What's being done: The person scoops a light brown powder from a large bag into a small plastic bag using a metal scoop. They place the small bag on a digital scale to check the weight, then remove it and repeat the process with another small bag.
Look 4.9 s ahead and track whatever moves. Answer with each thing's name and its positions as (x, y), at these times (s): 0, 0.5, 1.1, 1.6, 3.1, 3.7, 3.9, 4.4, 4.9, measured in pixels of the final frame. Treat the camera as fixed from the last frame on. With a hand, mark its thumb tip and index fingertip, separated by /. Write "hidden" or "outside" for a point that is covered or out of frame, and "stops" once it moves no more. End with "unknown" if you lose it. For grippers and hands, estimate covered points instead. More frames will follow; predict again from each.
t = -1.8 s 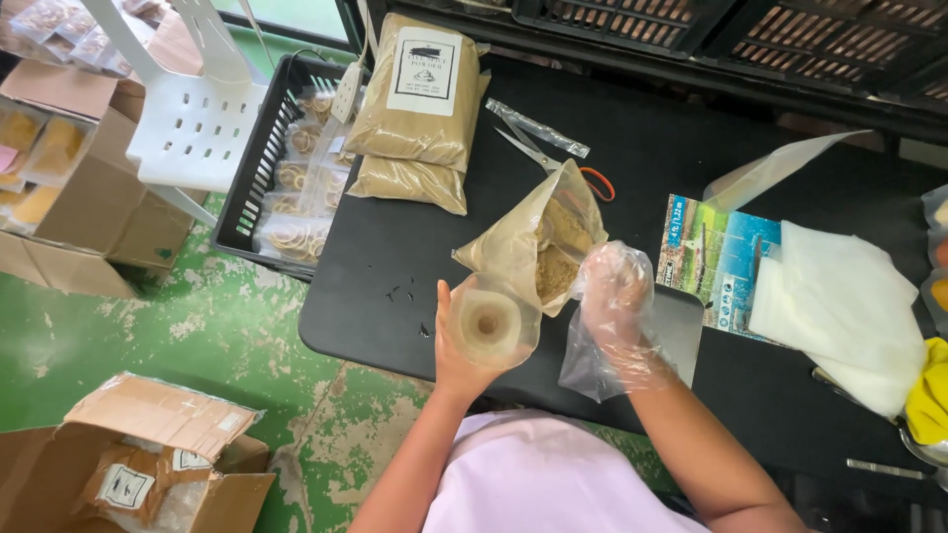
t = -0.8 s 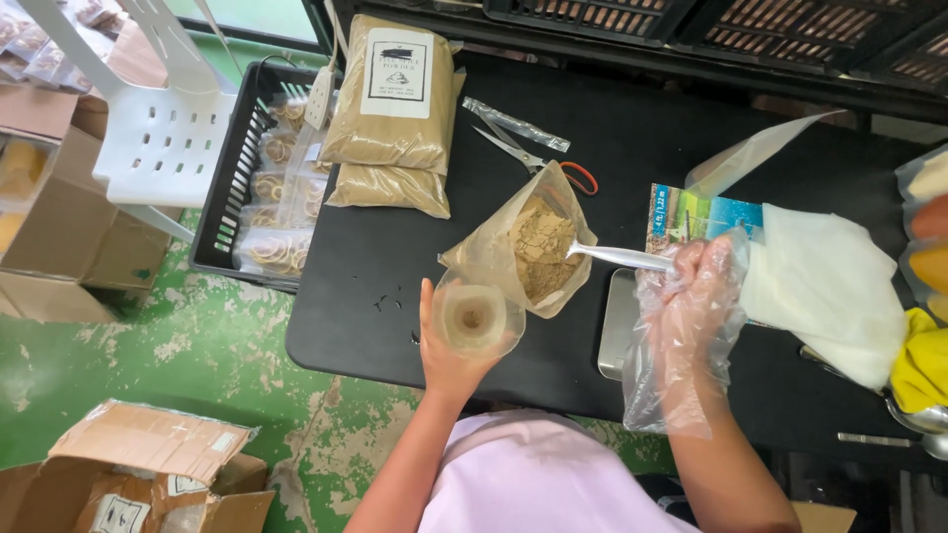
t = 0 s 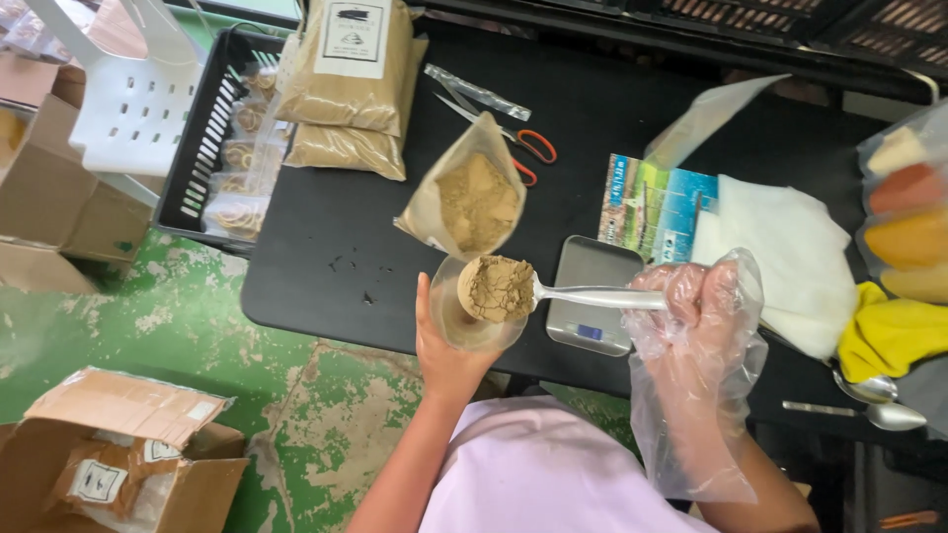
large metal spoon: (563, 293) (806, 321) (830, 316) (738, 318) (698, 310) (588, 284) (556, 300) (555, 299) (516, 213)
clear plastic funnel: (477, 306) (634, 284) (667, 283) (667, 283) (667, 281) (536, 280) (505, 299) (484, 324) (443, 310)
small clear plastic pouch with brown powder: (528, 276) (611, 302) (617, 291) (617, 291) (623, 294) hidden hidden hidden hidden
left hand: (516, 329)/(421, 279) (646, 326)/(590, 246) (652, 344)/(587, 233) (604, 331)/(545, 233) (670, 349)/(620, 227) (562, 317)/(484, 252) (545, 335)/(459, 270) (509, 326)/(444, 301) (496, 321)/(388, 288)
right hand: (727, 270)/(697, 317) outside outside (921, 400)/(855, 408) (793, 439)/(800, 417) (685, 384)/(697, 342) (657, 383)/(665, 334) (648, 349)/(652, 309) (588, 201)/(592, 220)

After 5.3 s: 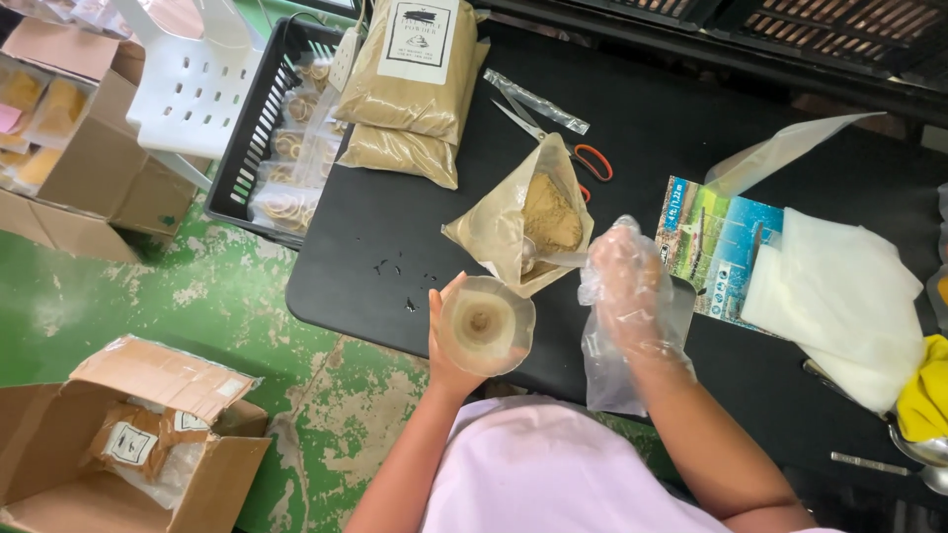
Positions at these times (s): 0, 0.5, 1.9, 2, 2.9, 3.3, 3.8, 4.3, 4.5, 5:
large metal spoon: (560, 259) (595, 237) (911, 371) (899, 370) (830, 355) (849, 361) (897, 375) (855, 363) (807, 359) (790, 313)
clear plastic funnel: (486, 324) (501, 349) (773, 323) stops
left hand: (537, 343)/(432, 288) (528, 358)/(440, 303) (721, 377)/(676, 260) (703, 363)/(656, 258) (615, 316)/(624, 291) (603, 319)/(615, 302) (603, 318)/(616, 304) (602, 318)/(614, 305) (599, 316)/(612, 302) (547, 327)/(565, 316)
right hand: (634, 211)/(616, 245) (711, 200)/(683, 247) outside outside outside outside outside outside (903, 431)/(945, 448) outside/(918, 452)

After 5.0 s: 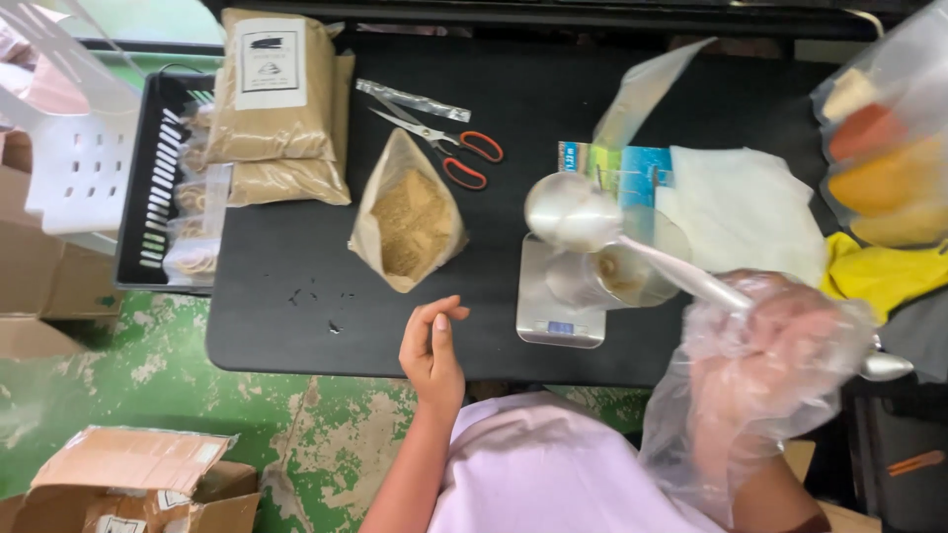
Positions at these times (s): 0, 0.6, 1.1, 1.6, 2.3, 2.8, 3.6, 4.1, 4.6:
large metal spoon: (634, 246) (410, 247) (466, 241) (612, 251) (716, 294) (715, 294) (742, 305) (734, 295) (716, 294)
left hand: (438, 314)/(457, 300) (333, 301)/(359, 284) (343, 295)/(374, 281) (437, 303)/(469, 291) (539, 294)/(542, 266) (529, 296)/(534, 270) (607, 328)/(555, 221) (600, 333)/(546, 226) (586, 335)/(531, 227)
right hand: (813, 326)/(763, 348) (427, 241)/(453, 279) (541, 233)/(533, 266) (785, 301)/(749, 335) (802, 365)/(848, 390) (875, 438)/(878, 391) (857, 372)/outside (856, 367)/(889, 379) (939, 380)/(861, 381)

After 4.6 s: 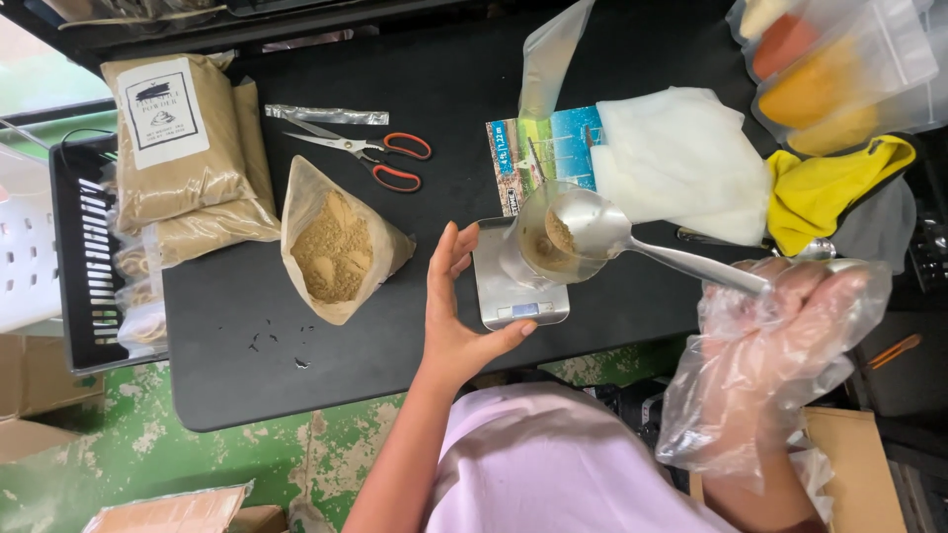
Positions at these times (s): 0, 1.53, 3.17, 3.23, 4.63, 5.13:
large metal spoon: (649, 250) (627, 248) (377, 293) (369, 281) (649, 153) (393, 239)
clear plastic funnel: (563, 234) (563, 234) (346, 257) (343, 257) (275, 231) (299, 250)
left hand: (529, 322)/(451, 227) (531, 319)/(466, 230) (380, 293)/(233, 246) (379, 293)/(234, 243) (345, 278)/(151, 271) (362, 297)/(154, 340)
right hand: (866, 292)/(797, 307) (771, 285)/(856, 356) (471, 342)/(472, 321) (466, 345)/(466, 322) (852, 180)/(819, 237) (495, 247)/(493, 286)

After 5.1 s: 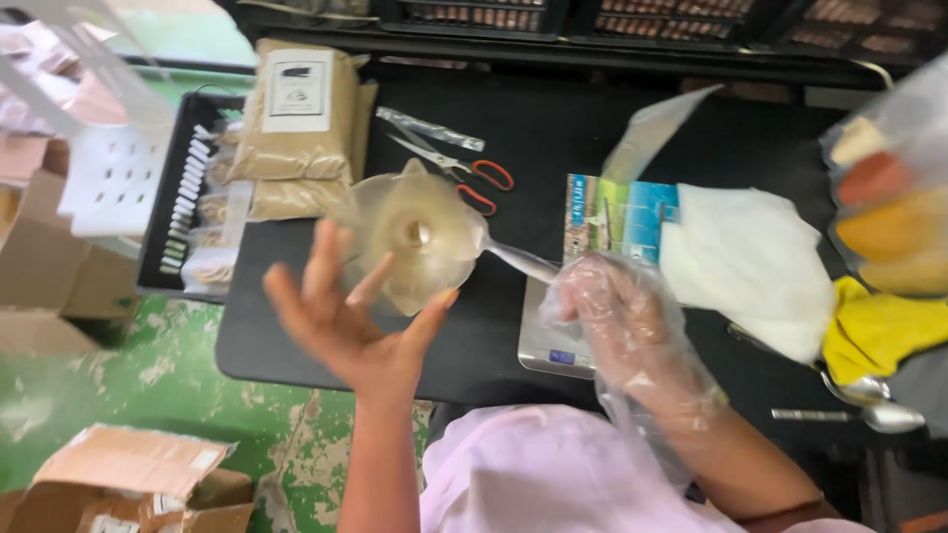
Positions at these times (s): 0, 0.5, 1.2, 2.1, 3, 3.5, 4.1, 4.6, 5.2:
large metal spoon: (501, 250) (559, 180) (576, 221) stops
clear plastic funnel: (410, 237) (412, 219) (548, 192) (552, 229) stops
small clear plastic pouch with brown powder: (619, 274) (619, 274) (619, 274) (640, 306) (804, 356) (813, 353) (774, 362) (755, 369) (765, 361)
yellow and grey cloth: (889, 329) (889, 329) (889, 329) (889, 329) (906, 336) (877, 371) (794, 395) (788, 402) (771, 395)
left hand: (444, 294)/(280, 276) (455, 273)/(314, 233) (559, 220)/(535, 148) (643, 347)/(601, 238) (789, 394)/(776, 285) (786, 409)/(790, 287) (745, 339)/(752, 338) (762, 366)/(770, 361) (739, 332)/(752, 328)
right hand: (593, 283)/(567, 318) (661, 222)/(640, 218) (613, 253)/(611, 235) (709, 310)/(713, 300) (919, 324)/(947, 343) (802, 347)/(816, 306) (755, 327)/(771, 336) (779, 335)/(780, 337) (745, 338)/(753, 330)

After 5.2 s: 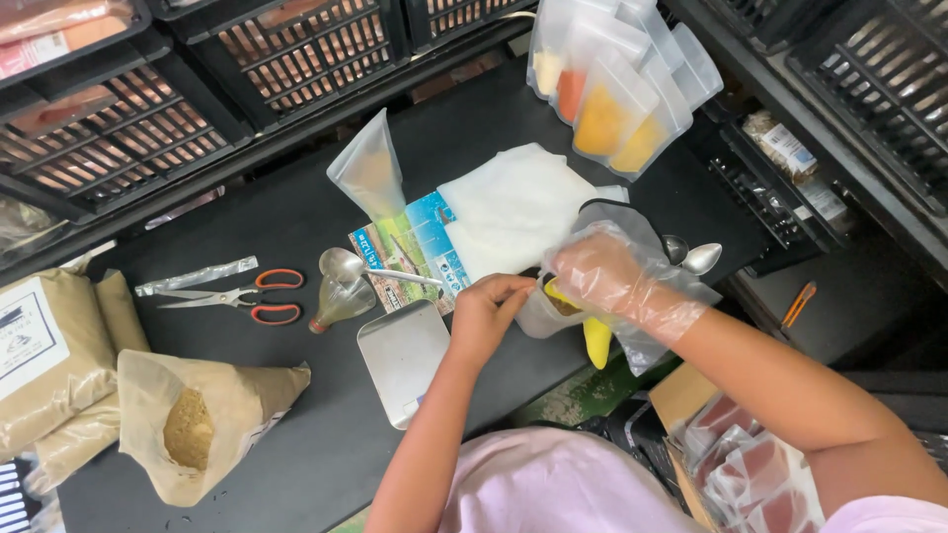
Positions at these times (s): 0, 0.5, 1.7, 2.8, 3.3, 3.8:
small clear plastic pouch with brown powder: (548, 306) (539, 289) (520, 287) (512, 295) (516, 303) (440, 223)
yellow and grey cloth: (600, 314) (602, 306) (650, 216) stops
left hand: (525, 292)/(531, 282) (507, 293)/(512, 285) (514, 278)/(509, 271) (496, 285)/(487, 291) (517, 283)/(495, 291) (428, 210)/(406, 232)
right hand: (553, 283)/(554, 272) (595, 250)/(598, 249) (533, 268)/(536, 258) (546, 264)/(561, 285) (531, 283)/(553, 281) (451, 206)/(471, 200)

